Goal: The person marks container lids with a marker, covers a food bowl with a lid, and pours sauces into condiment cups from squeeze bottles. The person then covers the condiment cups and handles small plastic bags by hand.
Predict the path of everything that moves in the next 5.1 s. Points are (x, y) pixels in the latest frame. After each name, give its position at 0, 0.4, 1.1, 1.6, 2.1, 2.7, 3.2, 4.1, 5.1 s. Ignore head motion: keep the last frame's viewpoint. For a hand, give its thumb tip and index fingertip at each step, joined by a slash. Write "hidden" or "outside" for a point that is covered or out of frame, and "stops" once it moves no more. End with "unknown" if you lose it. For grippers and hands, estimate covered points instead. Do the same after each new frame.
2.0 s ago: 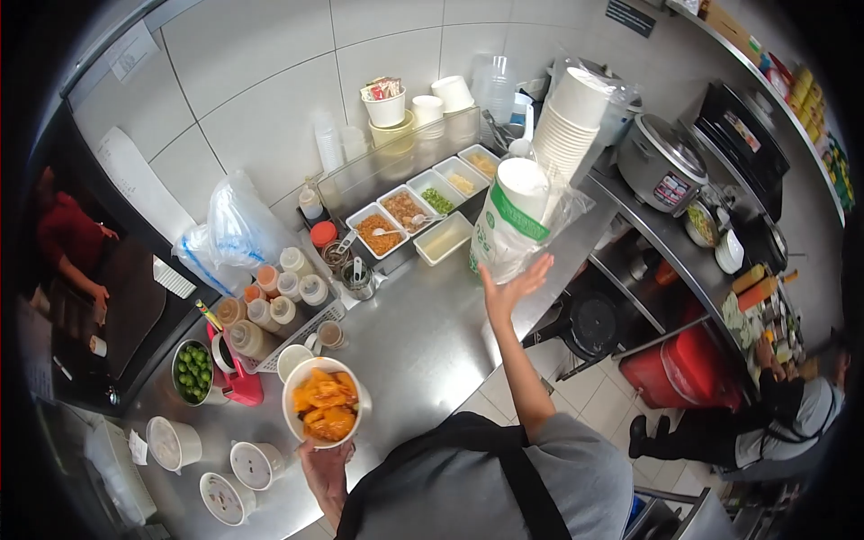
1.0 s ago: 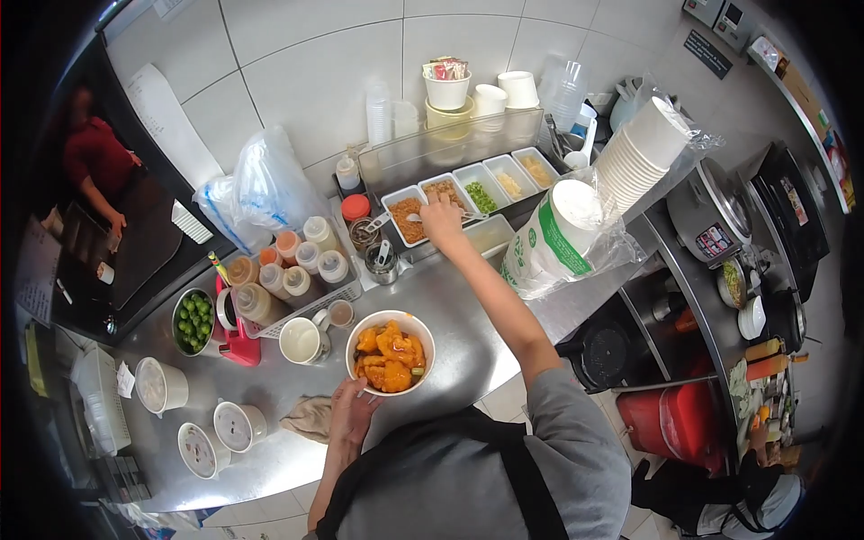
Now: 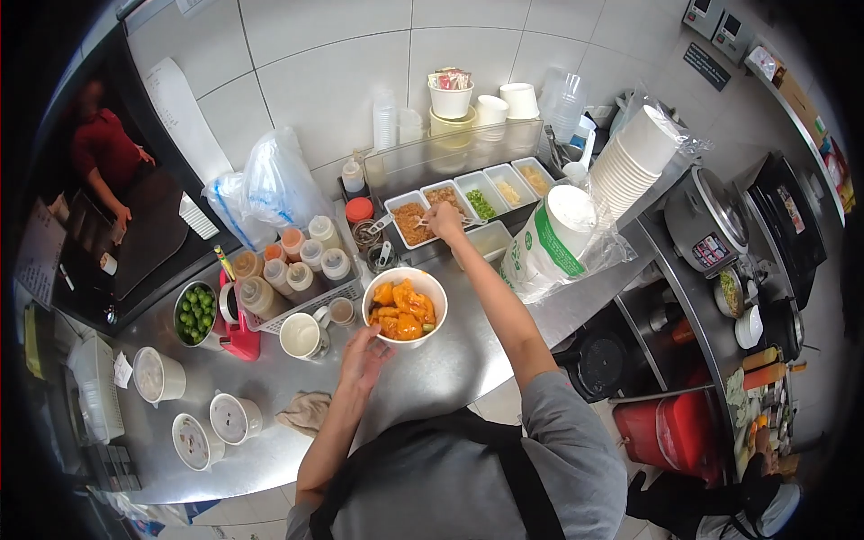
white paper bowl of orange food: (405, 308) (406, 302) (406, 309) (407, 317) (410, 334) (410, 334) (411, 335) (381, 394) (376, 378)
small white plastic spoon: (424, 220) (424, 229) (413, 289) (420, 281) (414, 222) stops
beige wiping cloth: (304, 412) (304, 412) (304, 412) (304, 412) (304, 412) (387, 417) (449, 396) (441, 378) (431, 374)
left hand: (377, 327)/(375, 328) (381, 316)/(379, 318) (381, 324)/(379, 325) (380, 335)/(377, 338) (365, 376)/(364, 371) (364, 428)/(363, 424) (376, 342)/(371, 337) (349, 375)/(351, 368) (344, 369)/(345, 367)
right hand: (428, 218)/(426, 218) (440, 233)/(435, 231) (440, 293)/(432, 285) (441, 287)/(434, 278) (423, 218)/(424, 213) (389, 422)/(377, 413) (467, 378)/(472, 386) (389, 352)/(380, 354) (398, 340)/(381, 346)

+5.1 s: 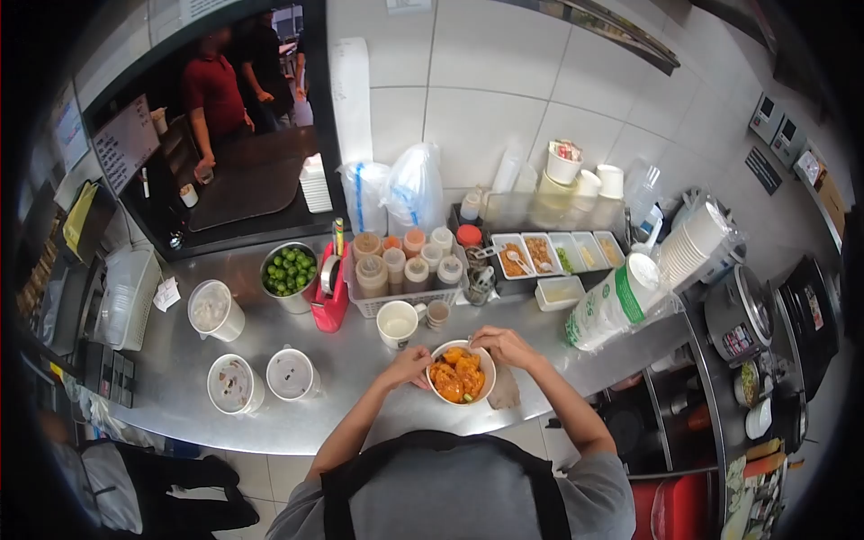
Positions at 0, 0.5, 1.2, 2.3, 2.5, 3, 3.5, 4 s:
beige wiping cloth: (504, 383) (509, 383) (511, 383) (515, 382) (531, 373) (548, 379) (567, 382) (520, 386)
left hand: (431, 360)/(429, 360) (453, 352)/(447, 355) (453, 354)/(445, 353) (436, 363)/(429, 365) (442, 349)/(436, 344) (525, 356)/(530, 343) (550, 384)/(551, 376) (442, 354)/(435, 351)
right hand: (489, 346)/(473, 346) (480, 349)/(469, 351) (498, 357)/(485, 356) (534, 368)/(523, 366) (566, 368)/(558, 362) (595, 372)/(587, 369) (600, 380)/(591, 371) (524, 373)/(525, 358)

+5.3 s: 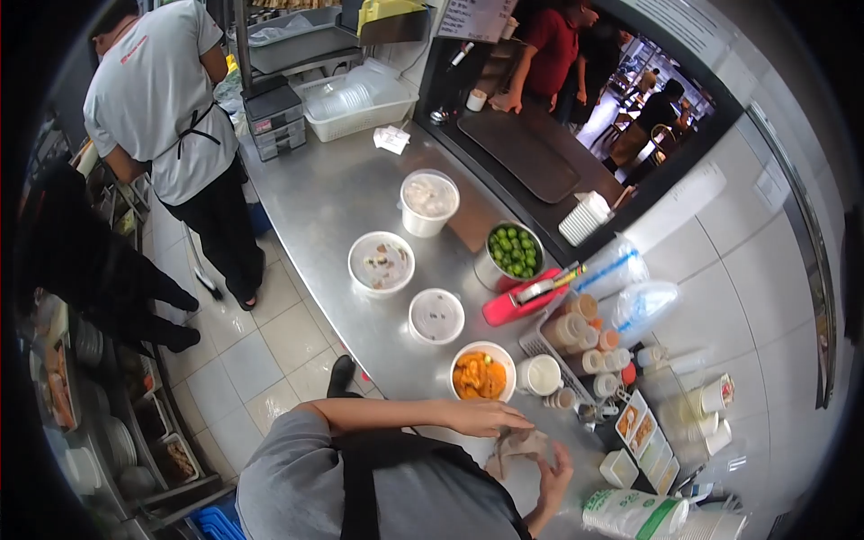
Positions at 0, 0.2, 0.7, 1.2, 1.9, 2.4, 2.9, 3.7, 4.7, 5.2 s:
white paper bowl of orange food: (482, 374) (482, 374) (482, 374) (482, 374) (482, 374) (482, 374) (482, 374) (482, 374) (478, 378) (452, 383)
clear round plastic lid: hidden hidden (364, 75) hidden hidden hidden (382, 69) (483, 369) (481, 377) (454, 382)
left hand: (504, 439)/(526, 429) (453, 324)/(471, 315) (376, 81)/(379, 81) (375, 64)/(374, 62) (392, 62)/(379, 65) (387, 56)/(373, 60) (369, 62)/(374, 64) (436, 333)/(470, 303) (492, 344)/(491, 345) (474, 353)/(471, 354)
right hand: (543, 462)/(556, 446) (561, 418)/(576, 408) (502, 307)/(511, 301) (489, 279)/(499, 271) (484, 280)/(495, 270) (485, 286)/(494, 278) (480, 284)/(489, 274) (511, 393)/(524, 389) (504, 398)/(515, 396) (487, 392)/(483, 395)

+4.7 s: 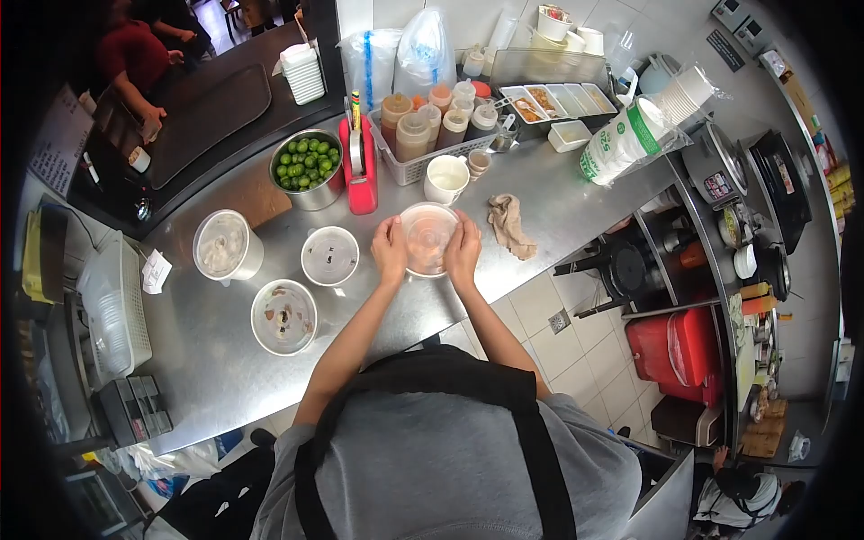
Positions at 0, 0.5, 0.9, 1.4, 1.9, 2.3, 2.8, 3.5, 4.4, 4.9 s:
white paper bowl of orange food: (427, 243) (424, 270) (422, 271) (421, 270) (418, 264) (398, 253) (423, 261) (429, 256) stops
clear round plastic lid: (427, 239) (424, 268) (422, 269) (421, 269) (410, 260) (369, 243) (423, 260) (429, 254) stops
left hand: (396, 219)/(396, 219) (399, 240)/(399, 242) (401, 238)/(399, 241) (384, 277)/(374, 271) (379, 281)/(387, 278) (343, 266)/(363, 253) (395, 279)/(399, 281) (338, 183)/(361, 190) (361, 185)/(359, 186) (358, 190)/(353, 195)
right hand: (458, 224)/(459, 212) (446, 239)/(447, 243) (442, 238)/(446, 245) (500, 234)/(496, 232) (506, 226)/(509, 216) (491, 243)/(493, 242) (477, 200)/(485, 182) (353, 169)/(355, 171) (375, 321)/(377, 316) (392, 318)/(393, 315)

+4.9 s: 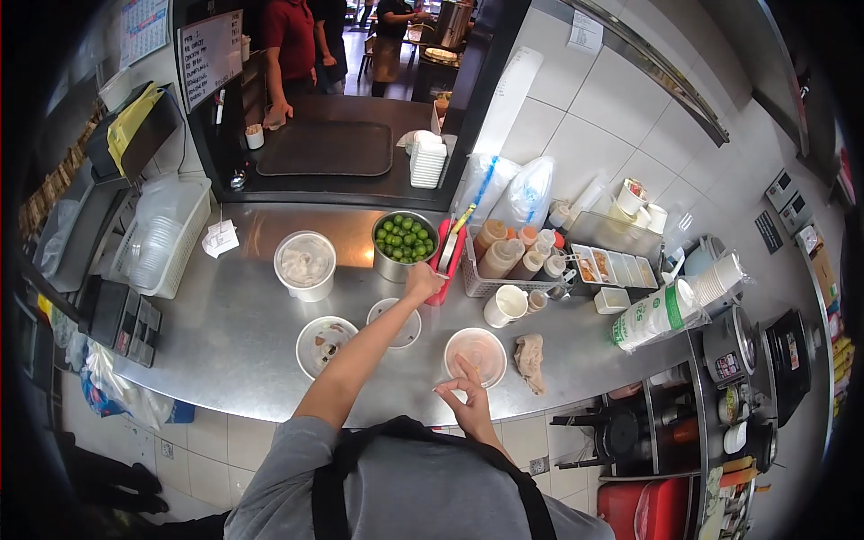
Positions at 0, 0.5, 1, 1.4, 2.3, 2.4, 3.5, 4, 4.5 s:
white paper bowl of orange food: (474, 359) (474, 359) (474, 359) (474, 359) (467, 360) (457, 360) stops
clear round plastic lid: (474, 358) (474, 358) (474, 358) (474, 358) (466, 359) (456, 358) stops
yellow marker: (463, 219) (463, 219) (463, 219) (463, 219) (463, 219) (463, 219) (433, 257) (487, 338) (524, 343)
left hand: (439, 284)/(433, 286) (438, 281)/(436, 280) (452, 305)/(445, 291) (454, 335)/(460, 321) (432, 333)/(452, 332) (425, 340)/(439, 337) (402, 323)/(378, 289) (451, 364)/(447, 384) (479, 379)/(465, 396)
right hand: (438, 392)/(438, 390) (469, 385)/(467, 387) (515, 387)/(516, 397) (499, 383)/(498, 390) (509, 357)/(481, 347) (497, 355)/(468, 348) (451, 254)/(440, 249) (490, 325)/(468, 351) (521, 325)/(513, 360)

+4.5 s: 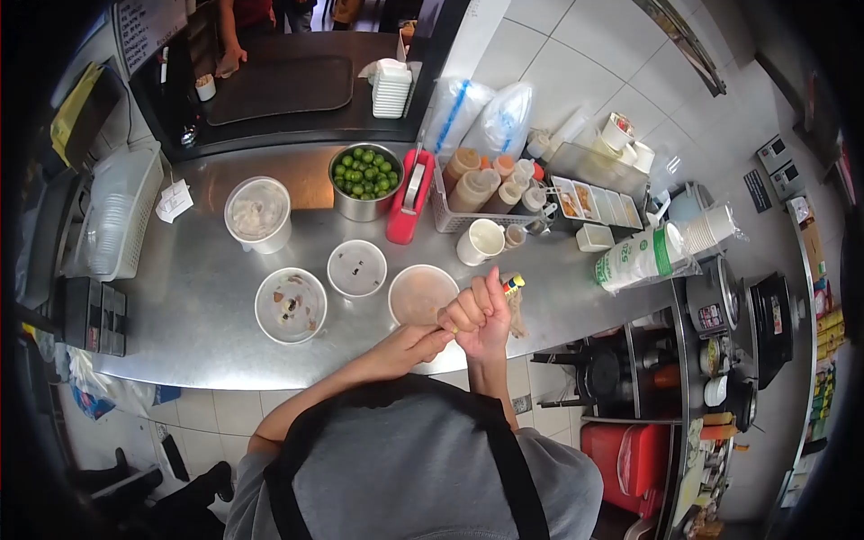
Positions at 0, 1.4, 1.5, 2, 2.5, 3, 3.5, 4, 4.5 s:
yellow marker: (502, 289) (455, 287) (457, 287) (455, 286) (469, 283) (472, 285) (467, 283) (480, 285) (476, 283)
left hand: (450, 335)/(436, 353) (425, 339)/(420, 337) stops
right hand: (498, 269)/(489, 311) (435, 284)/(444, 292) (436, 283)/(445, 290) (438, 284)/(446, 290) (448, 280)/(455, 288) (452, 281)/(459, 288) stops

